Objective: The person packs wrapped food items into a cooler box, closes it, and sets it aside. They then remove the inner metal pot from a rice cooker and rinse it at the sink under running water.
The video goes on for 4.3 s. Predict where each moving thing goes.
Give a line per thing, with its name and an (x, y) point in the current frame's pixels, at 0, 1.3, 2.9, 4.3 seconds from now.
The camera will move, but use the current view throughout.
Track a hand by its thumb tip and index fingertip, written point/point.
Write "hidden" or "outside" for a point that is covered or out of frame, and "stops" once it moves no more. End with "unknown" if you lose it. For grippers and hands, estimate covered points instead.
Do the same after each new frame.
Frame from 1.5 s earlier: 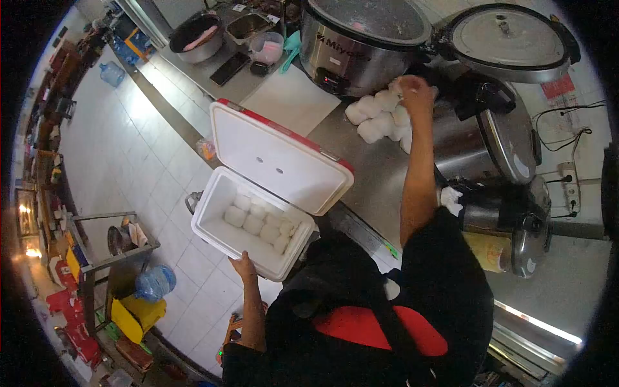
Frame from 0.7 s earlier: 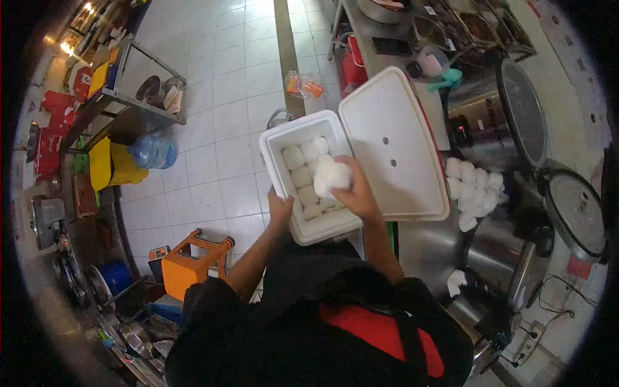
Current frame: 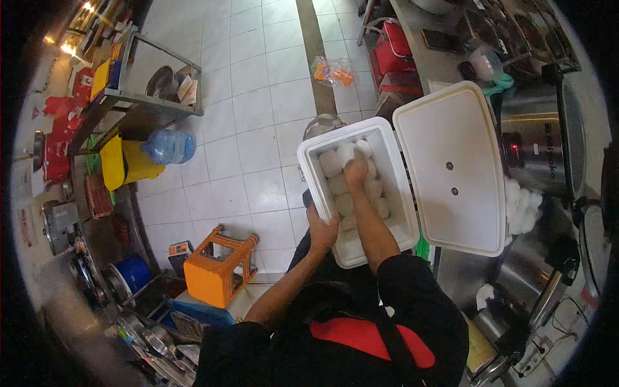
wrapped rice ball: hidden (534, 250) (536, 231) (355, 174)
right hand: (351, 161)/(356, 147) (542, 257)/(546, 235) (528, 227)/(532, 232) (346, 180)/(364, 166)

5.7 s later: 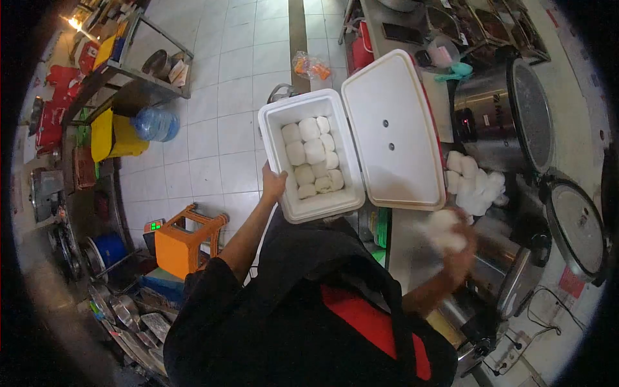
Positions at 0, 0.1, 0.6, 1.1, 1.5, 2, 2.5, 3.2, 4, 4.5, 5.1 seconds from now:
wrapped rice ball: (444, 230) (367, 212) (304, 177) stops
wrapped rice ball: hidden hidden hidden (474, 196) (472, 185) (318, 199) (318, 169) (322, 174) stops
wrapped rice ball: hidden hidden hidden hidden hidden hidden hidden (470, 168) (483, 177) (290, 132) (292, 133)
right hand: (453, 240)/(454, 224) (361, 225)/(360, 204) (301, 181)/(299, 169) (442, 217)/(442, 214) (464, 179)/(476, 181) (320, 213)/(315, 189) (312, 179)/(319, 162) (309, 194)/(311, 189) (476, 179)/(487, 172) (289, 144)/(289, 123) (436, 181)/(430, 172)

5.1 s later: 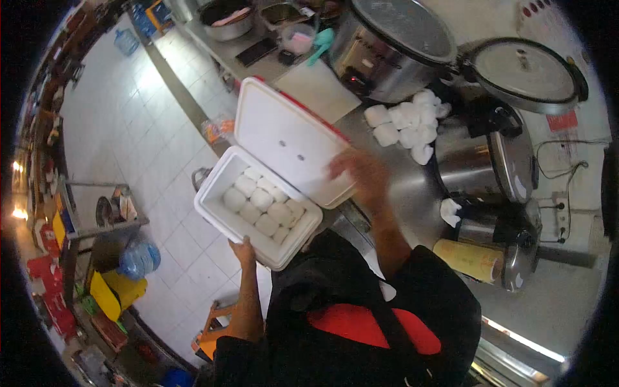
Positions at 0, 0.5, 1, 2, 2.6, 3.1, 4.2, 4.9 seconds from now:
wrapped rice ball: (386, 134) (385, 153) (332, 242) (249, 212) stops
wrapped rice ball: (376, 116) (376, 116) (376, 116) (376, 116) (368, 203) (266, 225) hidden hidden
wrapped rice ball: (422, 153) (422, 153) (422, 153) (422, 153) (422, 153) (422, 153) (406, 168) (268, 242)
left hand: (247, 237)/(232, 234) (246, 236)/(233, 231) (247, 235)/(230, 232) (243, 236)/(232, 232) (244, 236)/(231, 233) (245, 234)/(231, 230) (243, 235)/(232, 231) (268, 234)/(270, 227)
right hand: (332, 163)/(325, 159) (379, 157)/(389, 147) (333, 249)/(321, 235) (380, 127)/(386, 125) (364, 206)/(362, 188) (263, 231)/(259, 219) (398, 174)/(414, 164) (277, 248)/(270, 230)

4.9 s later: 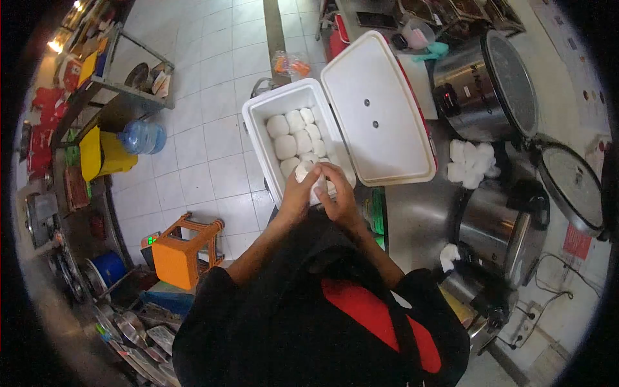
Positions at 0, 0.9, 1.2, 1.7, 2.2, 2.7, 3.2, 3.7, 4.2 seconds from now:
wrapped rice ball: (309, 178) (312, 171) (319, 165) (314, 170) (311, 166) stops
wrapped rice ball: (449, 256) (449, 256) (449, 256) (449, 256) (449, 256) (449, 256) (448, 251) (375, 211) (314, 179)
left hand: (316, 170)/(318, 167) (263, 158)/(263, 152) (302, 149)/(305, 140) (299, 158)/(298, 153) (300, 161)/(299, 156) (303, 169)/(304, 164) (305, 187)/(305, 178) (372, 211)/(373, 185) (310, 162)/(320, 157)
right hand: (318, 188)/(322, 168) (309, 171)/(313, 161) (316, 166)/(323, 156) (316, 166)/(317, 161) (311, 177)/(307, 171) (314, 183)/(311, 182) (444, 246)/(455, 254) (385, 214)/(382, 206) (326, 156)/(325, 153)

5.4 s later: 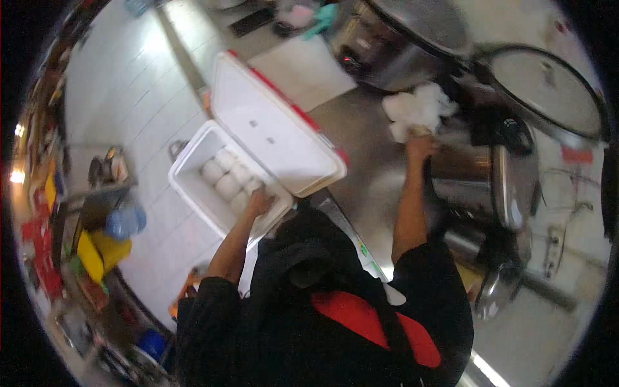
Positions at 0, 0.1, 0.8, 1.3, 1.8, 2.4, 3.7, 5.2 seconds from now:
wrapped rice ball: (419, 133) (425, 122) (428, 158) (202, 161) (223, 154) stops
wrapped rice ball: (399, 132) (399, 132) (399, 132) (399, 132) (399, 132) (394, 132) (234, 175) (235, 172)
left hand: (274, 197)/(269, 186) (267, 195)/(261, 183) (233, 183)/(225, 170) (227, 182)/(222, 168) (221, 171)/(217, 162) stops
right hand: (412, 130)/(431, 137) (412, 120)/(433, 128) (437, 161)/(438, 153) (214, 169)/(205, 157) (219, 158)/(220, 159) (389, 124)/(405, 123) (234, 196)/(229, 185) (250, 202)/(242, 187)

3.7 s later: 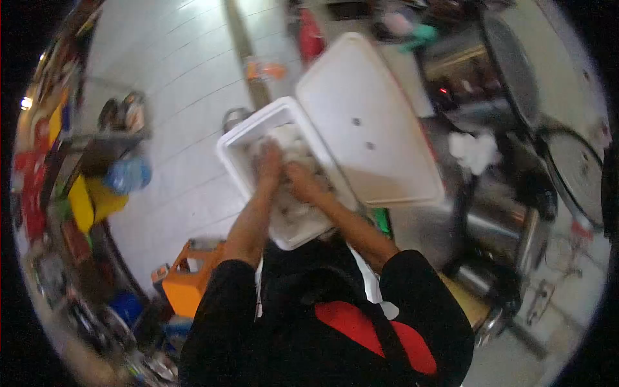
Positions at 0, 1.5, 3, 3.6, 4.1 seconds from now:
wrapped rice ball: hidden (471, 166) (471, 152) (339, 225) (281, 188)
left hand: (276, 159)/(270, 143) (280, 157)/(276, 143) (307, 176)/(300, 162) (341, 237)/(338, 207) (271, 190)/(264, 177)
right hand: (286, 186)/(282, 172) (299, 196)/(293, 178) (466, 139)/(480, 144) (359, 223)/(349, 206) (280, 197)/(284, 179)

